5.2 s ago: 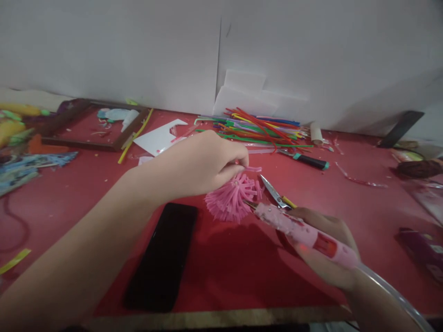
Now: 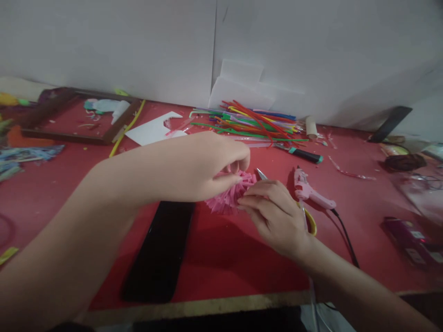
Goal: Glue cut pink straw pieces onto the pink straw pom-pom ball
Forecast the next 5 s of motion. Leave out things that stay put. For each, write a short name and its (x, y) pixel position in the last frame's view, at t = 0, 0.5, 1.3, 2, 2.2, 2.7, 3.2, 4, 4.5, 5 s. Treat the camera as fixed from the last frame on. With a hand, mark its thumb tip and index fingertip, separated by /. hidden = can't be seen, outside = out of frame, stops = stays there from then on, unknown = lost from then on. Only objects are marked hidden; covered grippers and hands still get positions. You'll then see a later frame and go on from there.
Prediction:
pink hot glue gun: (307, 190) (307, 190) (307, 190) (307, 190) (307, 190) (307, 190) (307, 190) (313, 186) (318, 183) (301, 212)
pink straw pom-pom ball: (228, 193) (231, 193) (230, 194) (229, 194) (229, 188) (229, 188) (228, 186) (229, 189) (226, 184) (227, 186)
left hand: (234, 175)/(240, 180) (237, 180)/(231, 181) (239, 184)/(233, 182) (243, 179)/(236, 183) (241, 150)/(236, 160) (237, 222)/(224, 168) (222, 200)/(210, 171) (223, 207)/(213, 170) (222, 201)/(208, 168) (218, 201)/(211, 170)
right hand: (244, 202)/(238, 204) (245, 205)/(238, 205) (248, 202)/(239, 204) (245, 202)/(248, 201) (284, 183)/(289, 178) (296, 182)/(295, 177) (314, 192)/(325, 169) unknown

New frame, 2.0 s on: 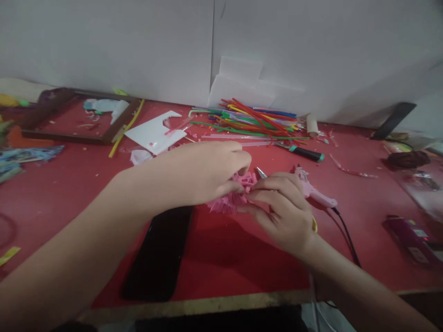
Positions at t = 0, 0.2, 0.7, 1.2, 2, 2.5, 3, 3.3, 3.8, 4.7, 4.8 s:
pink hot glue gun: (308, 188) (308, 188) (308, 188) (308, 188) (314, 184) (319, 181) (301, 210) (293, 218) (285, 221) (287, 224) (287, 225)
pink straw pom-pom ball: (228, 193) (228, 187) (228, 187) (227, 185) (229, 188) (226, 183) (226, 185) (222, 181) (223, 183) (222, 180) (221, 180)
left hand: (242, 178)/(235, 182) (239, 148)/(235, 159) (236, 221)/(223, 167) (221, 199)/(209, 170) (223, 206)/(212, 169) (222, 200)/(207, 167) (217, 200)/(210, 169) (218, 196)/(205, 168) (219, 198)/(207, 169) (215, 195)/(202, 169) (215, 196)/(201, 169)
right hand: (244, 201)/(247, 200) (284, 181)/(288, 177) (296, 180)/(296, 175) (314, 190)/(326, 167) unknown

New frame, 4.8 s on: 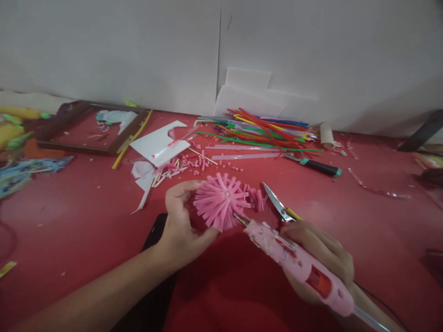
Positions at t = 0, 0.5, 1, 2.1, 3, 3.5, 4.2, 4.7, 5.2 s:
pink hot glue gun: (298, 264) (307, 220) (311, 198) (322, 209) (310, 196) (298, 248) (288, 250) (289, 262) (313, 201)
cut pink straw piece: (258, 232) (258, 232) (258, 232) (262, 221) (263, 254) stops
left hand: (215, 217)/(199, 190) (216, 213)/(195, 185) (221, 210)/(198, 183) (222, 219)/(203, 186) stops

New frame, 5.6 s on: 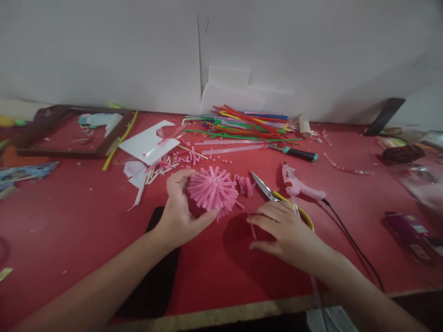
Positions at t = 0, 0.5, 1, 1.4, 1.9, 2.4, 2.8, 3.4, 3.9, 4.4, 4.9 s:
cut pink straw piece: (253, 230) (247, 227) (250, 218) (249, 140) (271, 140) (248, 163) (251, 180) (223, 211) hidden hidden hidden
left hand: (214, 207)/(194, 174) (198, 213)/(180, 177) (242, 200)/(242, 189) (238, 142)/(241, 149) (233, 150)/(236, 168) (229, 154)/(224, 175) (228, 161)/(228, 174) (201, 190)/(205, 178) (206, 193)/(209, 183) (205, 182)/(208, 174) (206, 185)/(207, 173)
right hand: (249, 248)/(246, 223) (261, 233)/(250, 235) (252, 212)/(258, 202) (254, 132)/(275, 126) (244, 164)/(252, 162) (255, 170)/(266, 167) (262, 179)/(264, 183) (232, 209)/(230, 215) (232, 207)/(224, 209) (232, 205)/(223, 205) (231, 208)/(224, 206)

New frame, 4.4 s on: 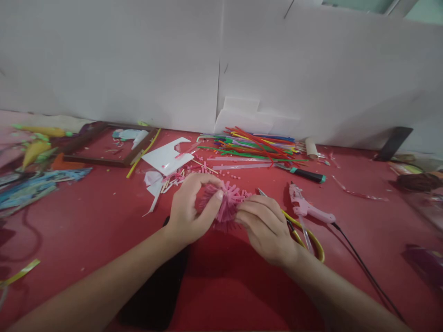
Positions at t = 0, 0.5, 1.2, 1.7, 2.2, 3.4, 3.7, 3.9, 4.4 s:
left hand: (218, 193)/(221, 186) (219, 196)/(221, 185) (239, 220)/(213, 182) (231, 214)/(212, 184) (232, 219)/(211, 184) (241, 233)/(213, 184) (239, 227)/(213, 186) (235, 220)/(213, 186) (234, 219)/(214, 187)
right hand: (242, 217)/(234, 217) (241, 220)/(234, 218) (228, 195)/(221, 188) (228, 197)/(220, 189) (238, 181)/(237, 187) (253, 161)/(260, 178) (236, 181)/(225, 168) (226, 199)/(219, 189) (225, 203)/(219, 196)

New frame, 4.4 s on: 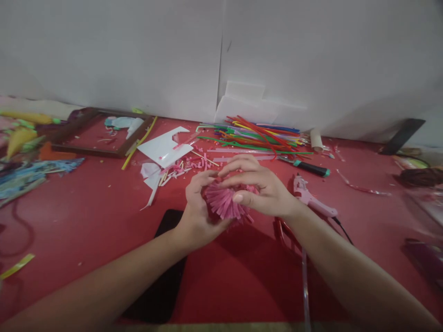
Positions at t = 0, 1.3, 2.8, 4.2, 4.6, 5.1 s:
pink hot glue gun: (307, 196) (302, 193) (327, 197) hidden hidden hidden
pink straw pom-pom ball: (227, 199) (229, 209) (226, 194) (235, 191) stops
cut pink straw piece: hidden hidden (242, 145) (253, 132) (268, 151) (259, 167)
left hand: (235, 215)/(215, 181) (229, 232)/(224, 190) (233, 211)/(219, 177) (245, 140)/(247, 136) (249, 148)/(249, 156) (250, 159)/(249, 167)
right hand: (227, 199)/(221, 192) (323, 194)/(310, 185) (245, 148)/(240, 145) (255, 133)/(260, 135) (256, 155)/(259, 152) (263, 170)/(260, 166)

